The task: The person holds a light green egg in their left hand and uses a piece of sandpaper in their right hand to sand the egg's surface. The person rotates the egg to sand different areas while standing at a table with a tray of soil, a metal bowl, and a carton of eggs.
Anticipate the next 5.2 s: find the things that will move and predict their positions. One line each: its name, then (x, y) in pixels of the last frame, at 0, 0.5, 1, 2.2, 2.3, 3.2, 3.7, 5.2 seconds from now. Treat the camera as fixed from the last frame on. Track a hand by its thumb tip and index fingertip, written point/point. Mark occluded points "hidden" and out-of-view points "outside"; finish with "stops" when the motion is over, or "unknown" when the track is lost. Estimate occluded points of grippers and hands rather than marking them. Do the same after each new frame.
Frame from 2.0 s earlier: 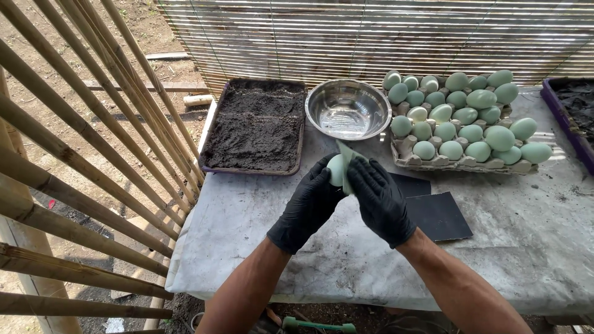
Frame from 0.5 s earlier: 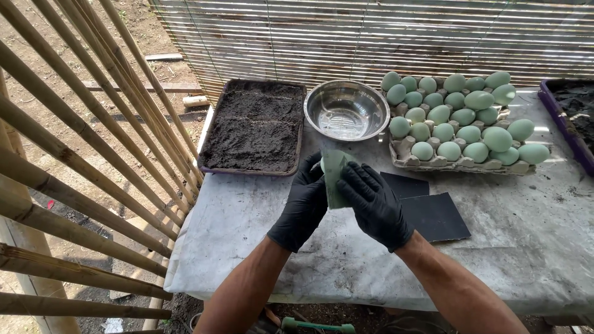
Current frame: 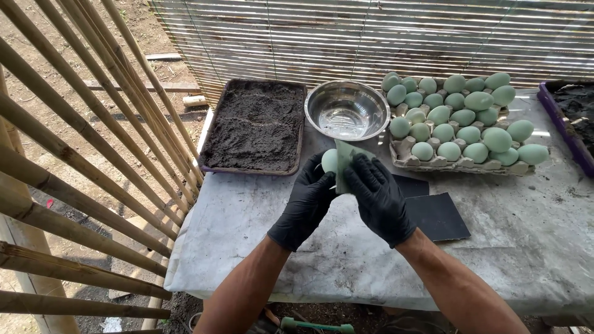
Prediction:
light green egg: (332, 162) (337, 166) (333, 171) (340, 173) (337, 170) (337, 172) (340, 171) (324, 167)
green-backed sandpaper piece: (345, 166) (354, 155) (344, 166) (346, 161) (349, 161) (344, 166) (347, 159) (338, 171)
left hand: (333, 171)/(328, 153) (337, 173)/(332, 150) (344, 174)/(334, 155) (346, 183)/(335, 159) (342, 179)/(332, 156) (346, 181)/(337, 160) (342, 177)/(335, 155) (330, 169)/(327, 154)
right hand: (355, 188)/(341, 171) (356, 177)/(348, 161) (355, 190)/(341, 175) (358, 177)/(348, 161) (361, 179)/(352, 160) (358, 183)/(348, 170) (362, 177)/(352, 159) (352, 189)/(342, 173)

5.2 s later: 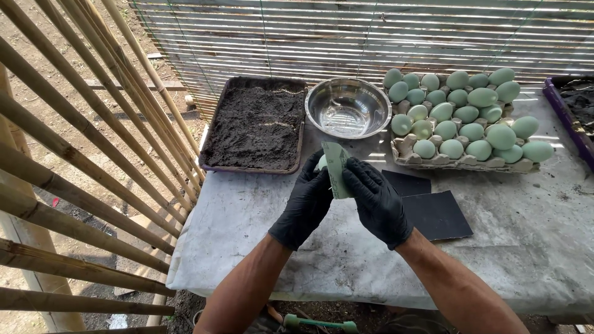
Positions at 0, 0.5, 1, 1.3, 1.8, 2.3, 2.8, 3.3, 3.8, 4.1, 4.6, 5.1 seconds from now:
light green egg: (324, 165) (328, 162) (327, 161) (330, 164) (333, 172) (326, 169) (319, 166) (324, 164) (332, 169) (334, 175) (339, 168) (327, 162)
green-backed sandpaper piece: (338, 170) (340, 164) (342, 160) (343, 160) (339, 162) (339, 169) (337, 175) (340, 169) (343, 163) stops
left hand: (330, 167)/(327, 152) (330, 163)/(334, 152) (323, 162)/(333, 158) (333, 167)/(336, 158) (351, 187)/(336, 158) (347, 176)/(335, 151) (327, 165)/(325, 153) (321, 162)/(332, 156) (345, 176)/(332, 151) (350, 187)/(324, 150) (329, 166)/(336, 153) (326, 167)/(334, 150)
right hand: (352, 187)/(342, 171) (354, 185)/(343, 168) (357, 181)/(345, 163) (357, 180)/(344, 163) (356, 179)/(342, 163) (358, 186)/(340, 171) (354, 195)/(332, 182) (355, 188)/(338, 176) (360, 183)/(344, 169) (364, 181)/(345, 166) (360, 177)/(350, 159) (359, 178)/(345, 165)

